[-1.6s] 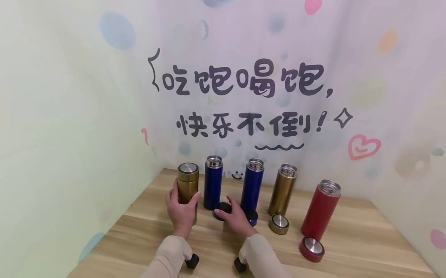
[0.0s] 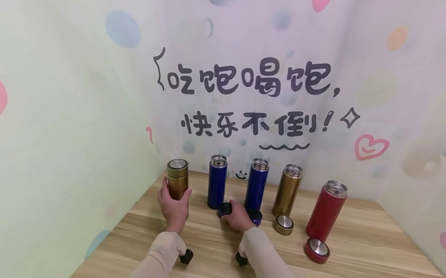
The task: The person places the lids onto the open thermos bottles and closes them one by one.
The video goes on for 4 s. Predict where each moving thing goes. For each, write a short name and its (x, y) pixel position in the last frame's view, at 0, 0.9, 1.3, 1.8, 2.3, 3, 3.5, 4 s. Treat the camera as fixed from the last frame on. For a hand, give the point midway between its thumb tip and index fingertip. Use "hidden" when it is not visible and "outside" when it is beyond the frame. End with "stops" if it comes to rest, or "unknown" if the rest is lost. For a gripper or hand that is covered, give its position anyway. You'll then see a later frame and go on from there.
blue thermos lid: (225, 210) (226, 211) (226, 214) (232, 217) (239, 221) (248, 226) (259, 230) (262, 231)
left hand: (178, 182) (193, 187) (205, 189) (208, 185) (211, 178) (215, 171) (216, 174) (217, 177)
right hand: (226, 208) (224, 210) (224, 211) (229, 214) (235, 217) (246, 224) (255, 228) (258, 228)

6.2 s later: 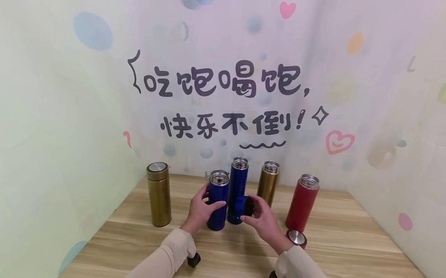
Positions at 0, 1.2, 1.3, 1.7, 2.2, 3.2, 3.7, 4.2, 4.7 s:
blue thermos lid: (244, 206) (240, 187) (239, 186) (237, 179) (234, 175) (226, 171) (222, 174) stops
right hand: (244, 205) (241, 187) (241, 185) (238, 178) (235, 173) (224, 168) (219, 170) stops

